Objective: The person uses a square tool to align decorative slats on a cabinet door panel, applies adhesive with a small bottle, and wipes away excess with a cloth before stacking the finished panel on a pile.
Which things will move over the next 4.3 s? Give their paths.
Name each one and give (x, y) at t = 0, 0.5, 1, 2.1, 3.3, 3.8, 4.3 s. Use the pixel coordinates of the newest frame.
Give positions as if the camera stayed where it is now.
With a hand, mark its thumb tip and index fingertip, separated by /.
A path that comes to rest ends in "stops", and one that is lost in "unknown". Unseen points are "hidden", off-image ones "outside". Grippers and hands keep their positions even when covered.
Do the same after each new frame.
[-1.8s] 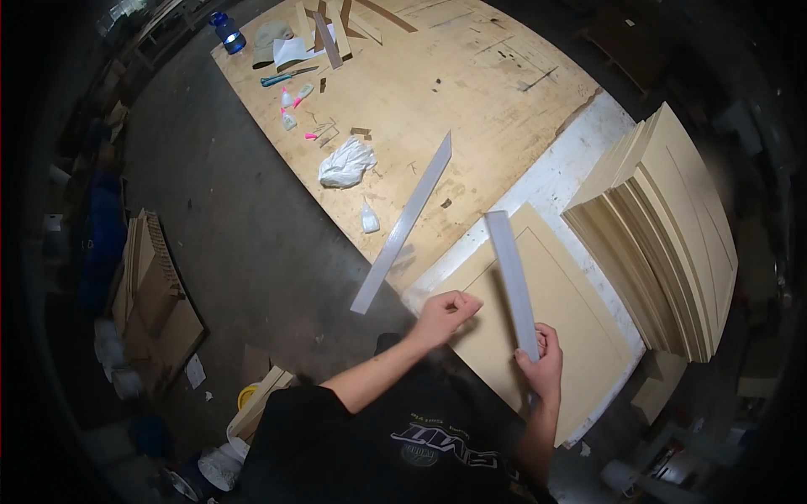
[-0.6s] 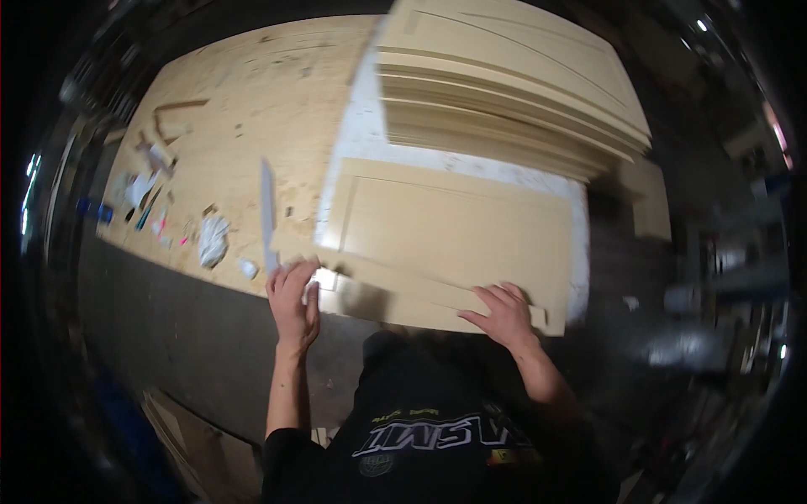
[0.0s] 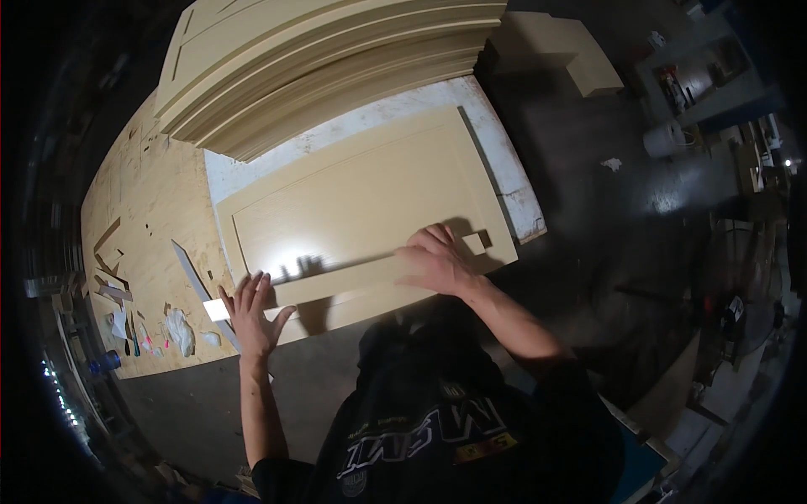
long thin slat, beige face and grey back: (347, 280) (352, 262) (359, 263) (344, 238) (333, 239) (333, 244) (358, 241)
left hand: (290, 306)/(264, 275) (278, 286)/(248, 260) (289, 285)/(259, 262) (309, 268)/(284, 250) (318, 228)/(287, 216) (264, 228)/(241, 218) (254, 237)/(235, 223)
right hand: (401, 279)/(401, 250) (410, 263)/(410, 237) (415, 263)/(416, 239) (427, 255)/(426, 233) (383, 219)/(383, 200) (437, 201)/(448, 179) (304, 252)/(306, 218)

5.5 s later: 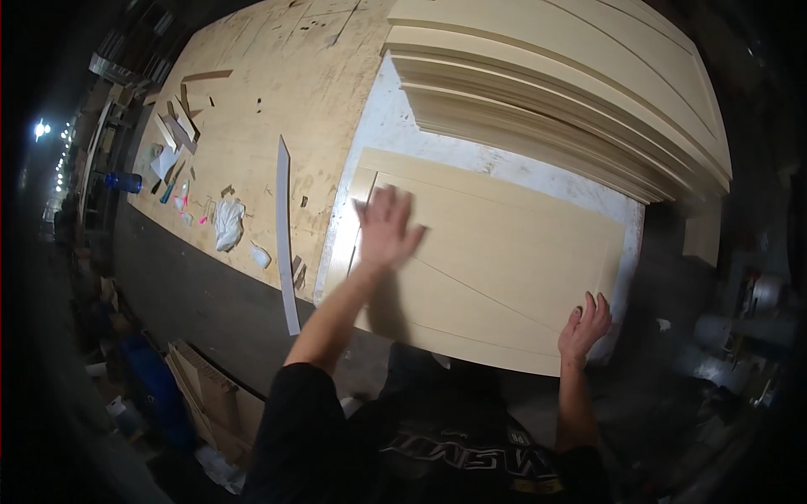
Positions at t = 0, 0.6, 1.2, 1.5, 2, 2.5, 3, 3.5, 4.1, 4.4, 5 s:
long thin slat, beige face and grey back: (473, 280) (480, 285) (479, 285) (474, 279) (467, 274) (469, 284) (478, 285) (479, 273) (452, 284) stops
left hand: (427, 230)/(412, 196) (401, 215)/(387, 184) (466, 257)/(464, 223) (548, 312)/(556, 278) (396, 204)/(383, 173) (383, 201)/(380, 178) (390, 205)/(383, 180) (535, 292)/(528, 254) (515, 346)/(514, 314) (406, 269)/(395, 242) (279, 250)/(272, 256)
right hand: (575, 308)/(590, 293) (408, 259)/(427, 225) (566, 306)/(588, 291) (575, 310)/(591, 294) (580, 307)/(595, 292) (428, 265)/(444, 233) (573, 310)/(597, 296) (577, 305)/(596, 290) (538, 261)/(511, 238) (425, 311)/(394, 290) (403, 304)/(403, 285)

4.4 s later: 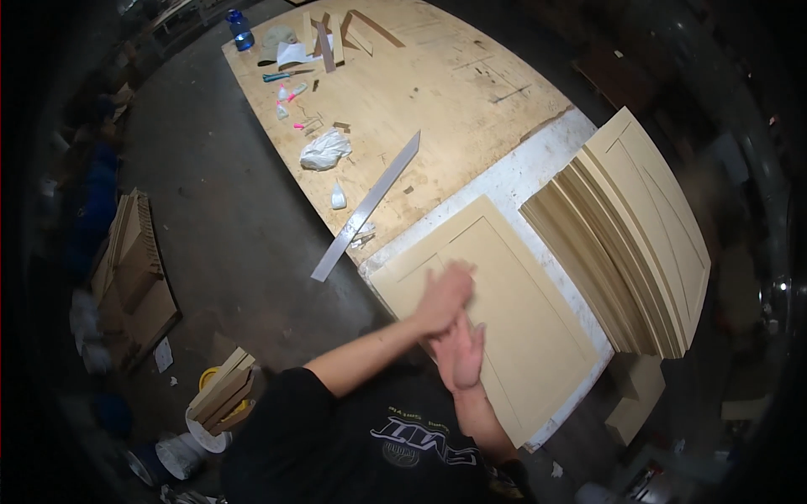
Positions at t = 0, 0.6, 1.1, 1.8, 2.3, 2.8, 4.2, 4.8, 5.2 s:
small white glue bottle: (338, 198) (340, 199) (371, 218) (489, 308) (482, 309) (485, 272) (473, 261) (478, 270) (538, 329)
left hand: (466, 290)/(466, 267) (343, 206)/(329, 205) (371, 227)/(368, 225) (454, 255)/(425, 229) (452, 253)/(427, 229) (429, 247)/(419, 235) (429, 246)/(419, 234) (425, 243)/(417, 233) (416, 239)/(406, 229)
right hand: (485, 321)/(455, 298) (450, 312)/(449, 301) (427, 289)/(430, 277) (484, 310)/(482, 307) (476, 313)/(475, 309) (479, 276)/(481, 267) (470, 266)/(470, 261) (476, 273)/(477, 268) (527, 334)/(532, 326)

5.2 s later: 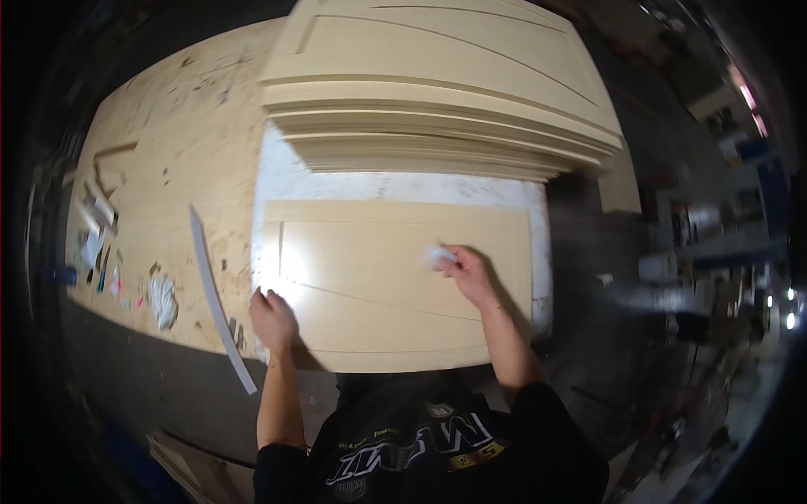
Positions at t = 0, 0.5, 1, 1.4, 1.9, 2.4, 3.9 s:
long thin slat with pointed end, beige face and grey back: (213, 302) (213, 302) (213, 302) (213, 302) (213, 302) (222, 293) (422, 281)
small white glue bottle: (441, 255) (528, 254) (529, 261) (493, 264) (261, 317) (199, 322) (199, 322)
left hand: (270, 292)/(260, 288) (270, 288)/(261, 286) (270, 285)/(263, 285) (314, 296)/(302, 286) (268, 311)/(262, 303) (225, 306)/(214, 306) (403, 298)/(391, 266)
right hand: (439, 263)/(437, 250) (523, 254)/(526, 250) (524, 259)/(529, 254) (491, 268)/(489, 258) (347, 320)/(340, 299) (347, 333)/(344, 318) (499, 294)/(500, 268)

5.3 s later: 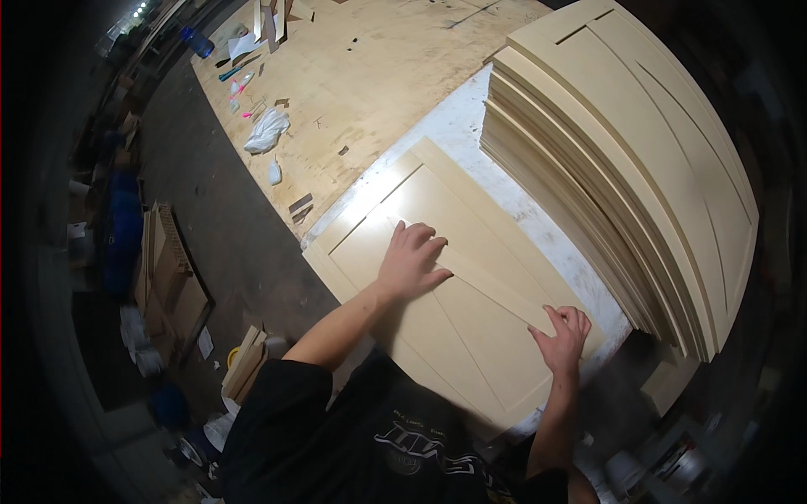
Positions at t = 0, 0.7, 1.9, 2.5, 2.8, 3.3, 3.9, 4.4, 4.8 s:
long thin slat with pointed end, beige face and grey back: (489, 285) (498, 292) (501, 297) (502, 299) (485, 277) (479, 273) stops
left hand: (446, 273)/(443, 241) (441, 268)/(437, 238) (441, 267)/(443, 240) (439, 266)/(445, 240) (423, 244)/(405, 209) (408, 242)/(399, 214) stops
right hand: (533, 329)/(547, 308) (526, 326)/(539, 307) (521, 327)/(538, 306) (567, 336)/(603, 336) (571, 331)/(604, 332) (580, 332)/(607, 334) stops

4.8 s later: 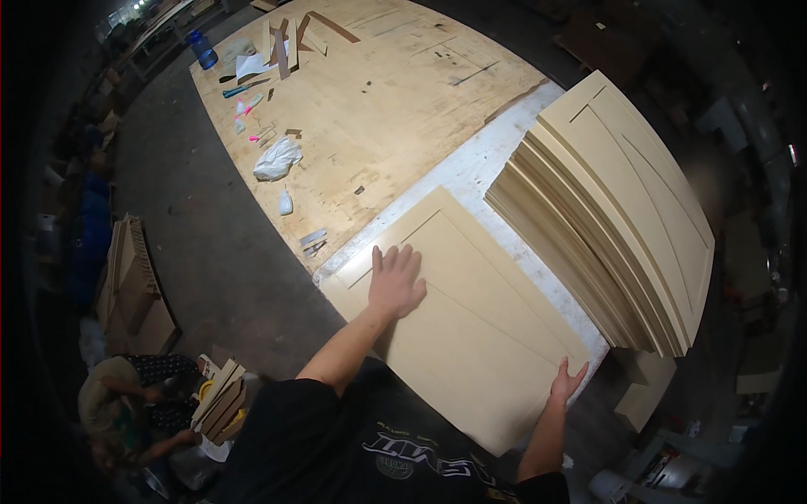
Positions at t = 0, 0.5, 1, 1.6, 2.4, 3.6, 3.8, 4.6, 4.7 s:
long thin slat with pointed end, beige face and grey back: (479, 305) (477, 307) (484, 315) (490, 323) (489, 311) stops
left hand: (423, 281)/(416, 251) (420, 280)/(414, 253) (407, 275)/(406, 250) (408, 274)/(409, 250) (411, 277)/(411, 254) (412, 277)/(412, 253) (408, 275)/(408, 253) stops

